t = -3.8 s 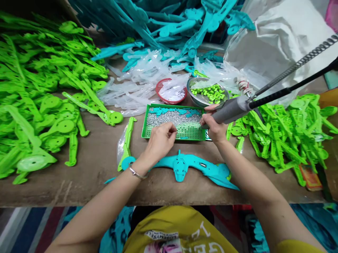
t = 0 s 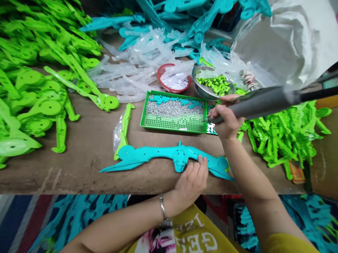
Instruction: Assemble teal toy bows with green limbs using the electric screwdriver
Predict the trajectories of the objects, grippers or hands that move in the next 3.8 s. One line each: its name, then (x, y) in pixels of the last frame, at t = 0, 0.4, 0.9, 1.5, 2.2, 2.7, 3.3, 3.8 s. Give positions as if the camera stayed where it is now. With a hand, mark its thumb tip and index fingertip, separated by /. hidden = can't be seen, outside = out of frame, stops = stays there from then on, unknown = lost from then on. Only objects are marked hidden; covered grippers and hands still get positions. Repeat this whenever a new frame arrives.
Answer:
gray electric screwdriver: (255, 104) (258, 156) (244, 150) (232, 108) (246, 110) (238, 109) (231, 108) (218, 102)
right hand: (219, 107)/(223, 103) (213, 154)/(218, 145) (203, 156)/(207, 151) (201, 109)/(204, 104) (206, 116)/(209, 109) unknown

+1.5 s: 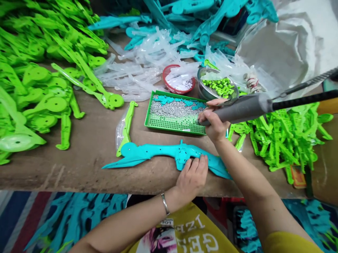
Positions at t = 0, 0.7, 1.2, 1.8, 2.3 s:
gray electric screwdriver: (239, 110) (255, 113) (245, 112) (238, 111) (224, 104)
right hand: (207, 111)/(210, 105) (213, 117)/(216, 111) unknown

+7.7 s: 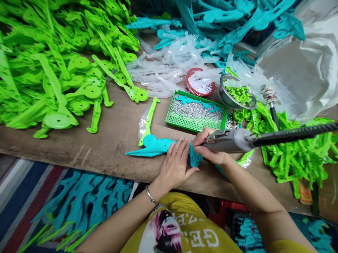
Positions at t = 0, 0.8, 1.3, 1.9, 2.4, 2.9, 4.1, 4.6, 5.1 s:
gray electric screwdriver: (228, 141) (238, 110) (258, 169) (274, 137) (238, 112) (237, 111) (223, 140) (234, 109) (224, 106)
teal toy bow with green limbs: (193, 155) (196, 153) (197, 153) (198, 152) (199, 150) (201, 151) (198, 151) (202, 150) (201, 150)
left hand: (199, 169)/(191, 143) (198, 168)/(192, 143) (198, 168)/(192, 143) (199, 168)/(192, 144) (200, 167)/(203, 153) (203, 168)/(207, 154) stops
right hand: (195, 151)/(198, 143) (209, 110)/(212, 106) (215, 165)/(218, 156) (226, 137)/(229, 127) (211, 112)/(216, 109) (209, 112)/(213, 108) (188, 144)/(192, 138) (202, 111)/(207, 105) (199, 108)/(204, 105)

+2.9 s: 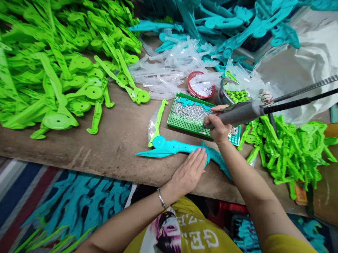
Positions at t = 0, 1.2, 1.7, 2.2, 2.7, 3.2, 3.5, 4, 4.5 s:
gray electric screwdriver: (238, 114) (227, 142) (237, 112) (226, 109) (216, 137) (233, 131) (241, 127) (243, 125) (243, 125)
teal toy bow with green limbs: (202, 153) (198, 152) (202, 151) (202, 152) (199, 154) (199, 153) (203, 154) (206, 156) (223, 157)
left hand: (203, 169)/(207, 155) (201, 170)/(207, 158) (203, 170)/(207, 156) (203, 170)/(208, 156) (201, 171)/(206, 161) (201, 170)/(207, 161) (194, 170)/(202, 159) (164, 153)/(172, 144) (157, 145)/(170, 139)
right hand: (210, 114)/(214, 110) (190, 146)/(194, 140) (205, 114)/(209, 108) (200, 110)/(205, 107) (180, 143)/(183, 134) unknown

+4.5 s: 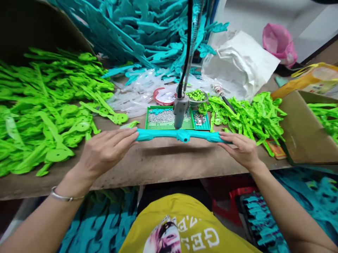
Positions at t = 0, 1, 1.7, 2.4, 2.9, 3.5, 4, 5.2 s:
teal toy bow with green limbs: (183, 136) (174, 154) (175, 179) (180, 194) (180, 194) (196, 200) (197, 204) (181, 189)
cloth-wrapped hammer with black handle: (224, 99) (225, 99) (230, 87) (254, 186) (250, 172) (200, 163) (171, 179) hidden
left hand: (133, 142)/(140, 134) (155, 155)/(161, 147) (153, 187)/(171, 173) (160, 202)/(175, 186) (158, 203)/(174, 185) (182, 193)/(199, 188) (186, 195)/(200, 194) (165, 186)/(174, 177)
right hand: (220, 144)/(220, 139) (232, 103)/(229, 100) (229, 87)/(237, 82) (253, 188)/(255, 196) (249, 175)/(250, 184) (203, 167)/(209, 172) (178, 178)/(186, 182) unknown

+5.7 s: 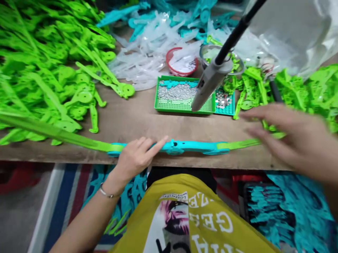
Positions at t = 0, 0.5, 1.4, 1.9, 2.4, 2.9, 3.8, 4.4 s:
teal toy bow with green limbs: (175, 147) (176, 145) (175, 139) (178, 142) (178, 143) (181, 139) (178, 142) (178, 141)
left hand: (154, 147)/(168, 137) (184, 151)/(182, 130) (183, 146)/(179, 132) (187, 145)/(185, 133) (191, 150)/(185, 132) (187, 157)/(184, 133) (180, 159)/(178, 129) (213, 164)/(208, 157)
right hand: (262, 139)/(254, 125) (199, 147)/(198, 141) (202, 132)/(199, 133) (189, 61)/(186, 65) (179, 54)/(180, 64) (234, 73)/(234, 73) (203, 138)/(203, 141) (234, 147)/(224, 137)

